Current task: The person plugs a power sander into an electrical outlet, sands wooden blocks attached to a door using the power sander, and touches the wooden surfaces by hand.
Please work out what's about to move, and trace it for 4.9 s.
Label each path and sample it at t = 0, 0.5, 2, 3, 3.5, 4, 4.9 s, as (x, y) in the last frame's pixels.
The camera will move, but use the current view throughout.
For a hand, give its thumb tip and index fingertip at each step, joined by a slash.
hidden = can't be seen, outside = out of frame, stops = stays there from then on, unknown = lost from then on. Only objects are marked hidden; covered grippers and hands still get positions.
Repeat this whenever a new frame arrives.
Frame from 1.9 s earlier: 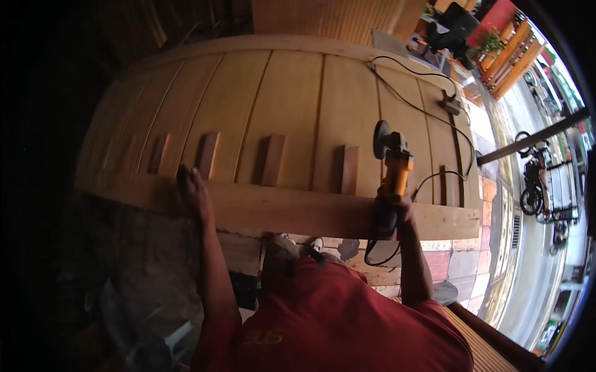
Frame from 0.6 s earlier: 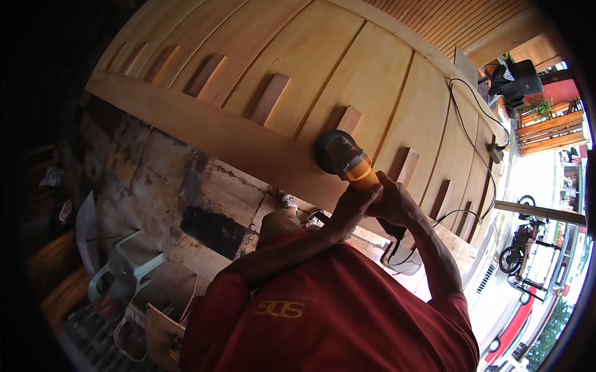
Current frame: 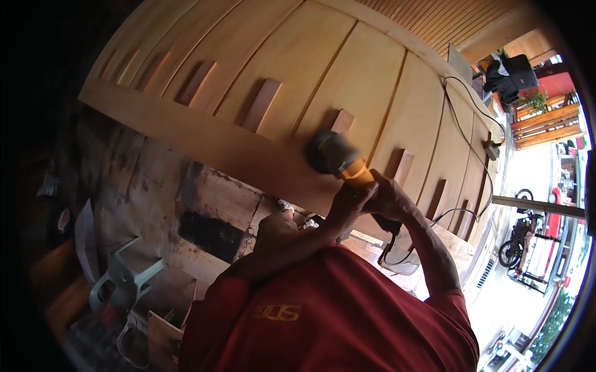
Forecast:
orange and black power sander: (357, 175) (357, 171) (376, 132) (368, 163) (371, 137) (370, 152) (383, 140)
left hand: (372, 182)/(369, 181) (374, 177)/(370, 173) (392, 135)/(385, 137) (382, 171)/(373, 167) (387, 144)/(379, 142) (387, 159)/(379, 159) (401, 147)/(390, 145)
right hand: (359, 208)/(363, 178) (361, 200)/(368, 177) (374, 156)/(374, 138) (370, 192)/(372, 167) (367, 162)/(369, 144) (369, 182)/(370, 158) (382, 167)/(381, 145)

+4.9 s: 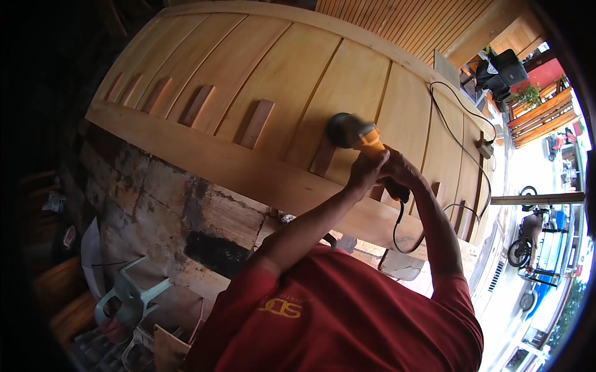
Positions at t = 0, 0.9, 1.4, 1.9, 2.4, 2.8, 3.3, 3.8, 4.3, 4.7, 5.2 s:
orange and black power sander: (371, 147) (365, 159) (344, 201) (331, 207) (311, 179) (287, 157) (299, 134) (293, 139) (291, 144) (292, 137) (293, 136)
left hand: (387, 151)/(379, 152) (378, 164)/(372, 163) (358, 212)/(349, 203) (342, 210)/(340, 202) (330, 186)/(324, 177) (301, 160)/(302, 153) (313, 133)/(314, 133) (306, 135)/(306, 137) (306, 144)/(306, 143) (305, 133)/(305, 135) (305, 132)/(305, 134)
right hand: (371, 172)/(370, 152) (365, 184)/(368, 163) (346, 229)/(355, 205) (346, 233)/(351, 211) (314, 211)/(321, 183) (292, 186)/(295, 157) (303, 161)/(309, 137) (300, 164)/(300, 140) (299, 171)/(298, 145) (298, 162)/(299, 140) (300, 160)/(300, 137)

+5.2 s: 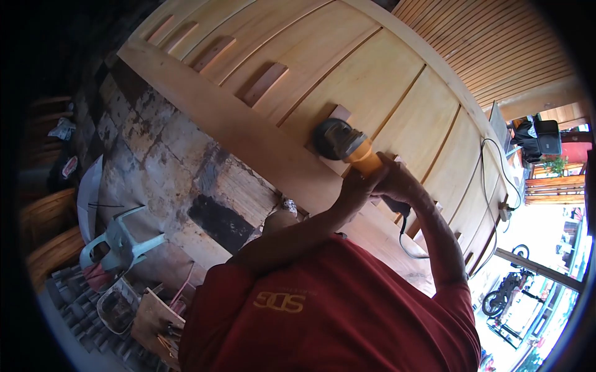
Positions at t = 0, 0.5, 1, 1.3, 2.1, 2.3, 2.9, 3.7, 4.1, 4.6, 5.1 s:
orange and black power sander: (367, 163) (367, 164) (362, 172) (379, 150) (382, 128) (379, 129) (362, 146) (364, 156) (374, 145) (362, 146) (288, 126)
left hand: (385, 169)/(377, 163) (385, 170)/(376, 165) (381, 175)/(372, 167) (396, 154)/(390, 151) (400, 134)/(393, 135) (397, 136)/(390, 135) (383, 152)/(376, 151) (384, 163)/(377, 158) (393, 150)/(385, 151) (381, 153)/(375, 152) (301, 129)/(299, 122)
right hand: (367, 190)/(371, 164) (366, 192)/(371, 167) (362, 199)/(365, 169) (376, 175)/(381, 152) (378, 153)/(380, 135) (377, 154)/(378, 134) (364, 174)/(368, 151) (369, 184)/(370, 160) (373, 171)/(375, 151) (360, 176)/(365, 151) (286, 157)/(294, 126)

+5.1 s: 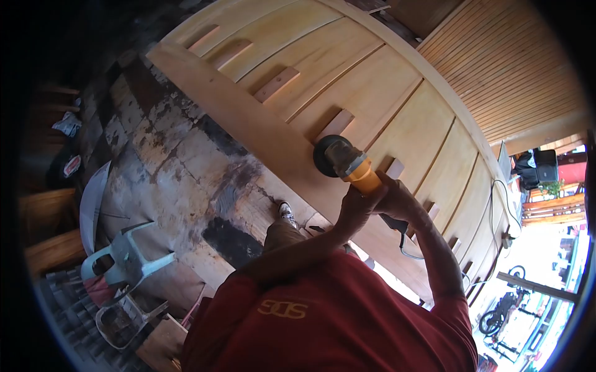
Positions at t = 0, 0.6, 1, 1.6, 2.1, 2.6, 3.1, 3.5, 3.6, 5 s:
orange and black power sander: (366, 180) (372, 158) (364, 166) (381, 143) (384, 137) (381, 140) (376, 157) (381, 145) (378, 140) (373, 158)
left hand: (384, 188)/(370, 175) (388, 163)/(380, 159) (381, 171)/(372, 166) (399, 146)/(391, 146) (400, 141)/(392, 142) (401, 143)/(392, 144) (394, 162)/(386, 160) (398, 149)/(389, 150) (395, 145)/(387, 146) (389, 161)/(382, 159)
right hand: (365, 209)/(370, 181) (369, 183)/(374, 161) (364, 191)/(368, 167) (380, 166)/(383, 147) (381, 161)/(382, 142) (381, 164)/(382, 147) (376, 181)/(380, 161) (377, 168)/(378, 150) (374, 163)/(376, 146) (371, 183)/(377, 162)

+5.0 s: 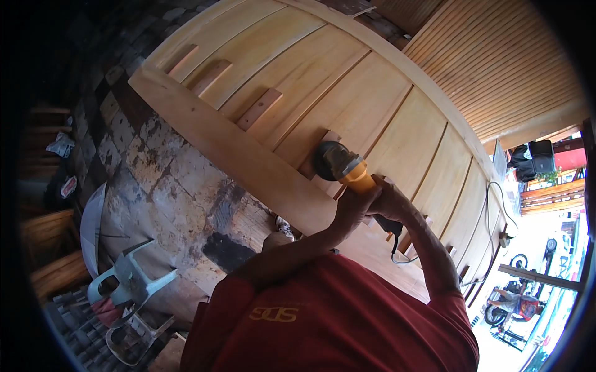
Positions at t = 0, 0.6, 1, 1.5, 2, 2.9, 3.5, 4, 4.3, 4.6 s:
orange and black power sander: (361, 182) (368, 174) (374, 165) (366, 171) (367, 165) (368, 163) (348, 192) (364, 178) (372, 169) (375, 163)
left hand: (378, 187)/(371, 182) (385, 179)/(380, 177) (392, 171)/(385, 170) (383, 177)/(377, 175) (385, 169)/(377, 168) (386, 169)/(378, 169) (364, 199)/(357, 193) (382, 184)/(375, 180) (390, 175)/(383, 170) (392, 170)/(385, 169)
right hand: (360, 208)/(365, 186) (367, 199)/(371, 177) (371, 189)/(371, 168) (365, 198)/(368, 177) (365, 190)/(366, 168) (365, 189)/(366, 171) (349, 220)/(353, 193) (363, 202)/(367, 181) (370, 192)/(372, 172) (372, 187)/(372, 167)

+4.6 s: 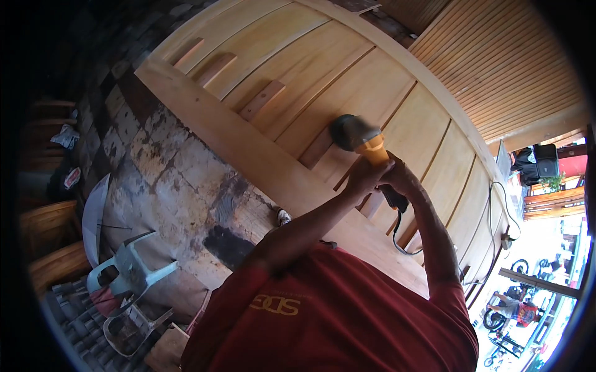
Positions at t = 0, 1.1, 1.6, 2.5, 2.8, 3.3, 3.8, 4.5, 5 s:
orange and black power sander: (375, 154) (426, 161) (433, 180) (429, 207) (429, 207) (431, 205) (430, 205) (433, 210) (434, 210)
left hand: (392, 161)/(385, 161) (396, 221)/(411, 191) (402, 234)/(417, 211) (341, 182)/(337, 164) (269, 128)/(259, 113) (255, 121)/(241, 105) (333, 164)/(339, 147) (238, 116)/(222, 106) (238, 115)/(220, 108)
right hand: (371, 179)/(372, 159) (418, 171)/(409, 166) (422, 191)/(417, 186) (428, 227)/(421, 208) (429, 225)/(422, 208) (431, 224)/(425, 205) (431, 224)/(425, 203) (432, 228)/(429, 208) (434, 227)/(431, 208)

